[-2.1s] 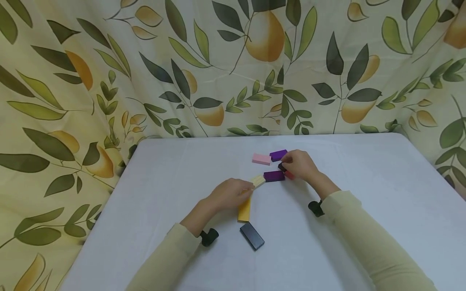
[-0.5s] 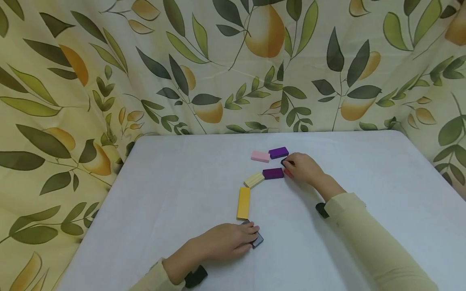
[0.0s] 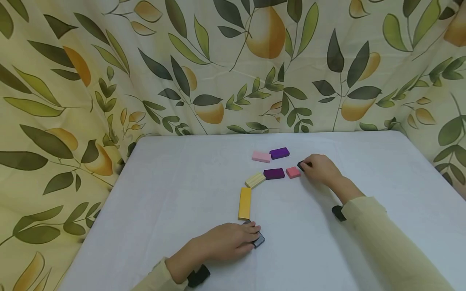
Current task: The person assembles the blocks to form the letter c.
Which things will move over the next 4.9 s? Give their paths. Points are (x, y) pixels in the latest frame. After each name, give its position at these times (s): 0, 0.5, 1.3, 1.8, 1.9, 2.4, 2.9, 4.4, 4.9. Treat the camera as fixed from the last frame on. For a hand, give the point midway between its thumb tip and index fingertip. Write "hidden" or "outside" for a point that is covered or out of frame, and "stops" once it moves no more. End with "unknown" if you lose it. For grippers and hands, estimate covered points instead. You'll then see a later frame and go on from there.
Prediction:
dark gray rectangular block: (302, 166) (310, 174) (305, 191) (299, 207) (297, 210) (289, 223) (281, 235) (274, 247) (273, 247)
right hand: (310, 165) (319, 176) (317, 197) (312, 211) (310, 214) (302, 228) (293, 239) (279, 248) (275, 249)

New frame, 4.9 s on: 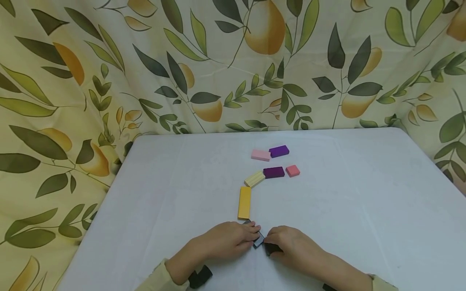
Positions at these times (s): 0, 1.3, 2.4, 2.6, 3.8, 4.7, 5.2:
dark gray rectangular block: (273, 247) (273, 245) (276, 245) (277, 245) (289, 247) stops
left hand: (265, 238) (266, 239) (267, 239) (268, 239) (272, 238) (293, 259) (290, 258)
right hand: (276, 249) (277, 246) (276, 247) (275, 248) (291, 202) (296, 161) (289, 155)

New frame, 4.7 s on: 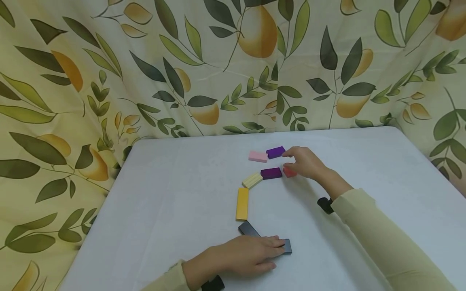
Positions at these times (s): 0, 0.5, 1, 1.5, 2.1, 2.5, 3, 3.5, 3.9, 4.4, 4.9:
bright violet rectangular block: (275, 152) (275, 153) (272, 153) (277, 154) (305, 160) (315, 171) (320, 180) (323, 191) (319, 203) (313, 217) (306, 231)
right hand: (292, 161) (285, 155) (280, 154) (284, 154) (311, 160) (320, 173) (323, 182) (327, 192) (322, 205) (316, 219) (310, 233)

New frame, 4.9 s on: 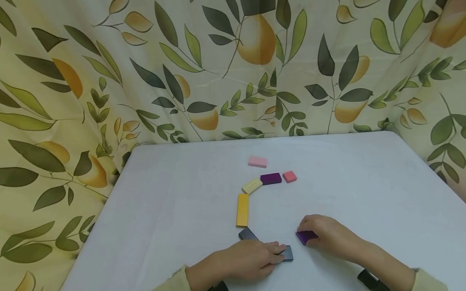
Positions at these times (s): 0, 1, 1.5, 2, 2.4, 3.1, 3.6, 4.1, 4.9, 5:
bright violet rectangular block: (307, 236) (305, 243) (302, 247) stops
right hand: (310, 238) (307, 245) (305, 249) (303, 251) stops

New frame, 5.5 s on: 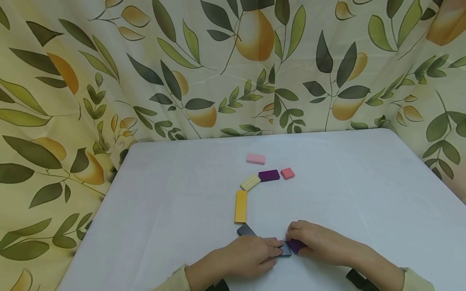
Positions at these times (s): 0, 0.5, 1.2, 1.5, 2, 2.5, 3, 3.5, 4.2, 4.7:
small coral square block: (288, 173) (288, 173) (288, 173) (288, 173) (288, 173) (288, 173) (287, 173) (286, 172) (300, 191) (308, 204)
right hand: (300, 248) (301, 248) (301, 247) (301, 240) (303, 209) (300, 182) (293, 172) (293, 169) (305, 189) (312, 204)

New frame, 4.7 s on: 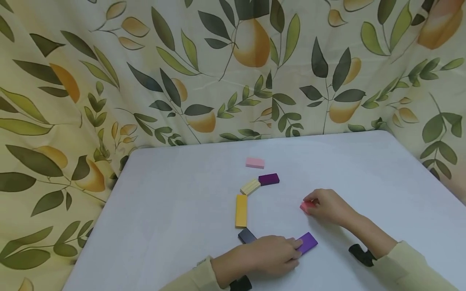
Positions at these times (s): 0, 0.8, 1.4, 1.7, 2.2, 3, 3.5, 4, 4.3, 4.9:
small coral square block: (307, 206) (312, 221) (314, 226) (314, 229) stops
left hand: (310, 259) (310, 259) (311, 260) (311, 260) (311, 260) (311, 259) (311, 258) (309, 255) (299, 240) (281, 203)
right hand: (312, 206) (317, 223) (318, 228) (318, 231) (318, 232) (319, 230) (319, 231) (317, 223) (313, 204) (289, 165)

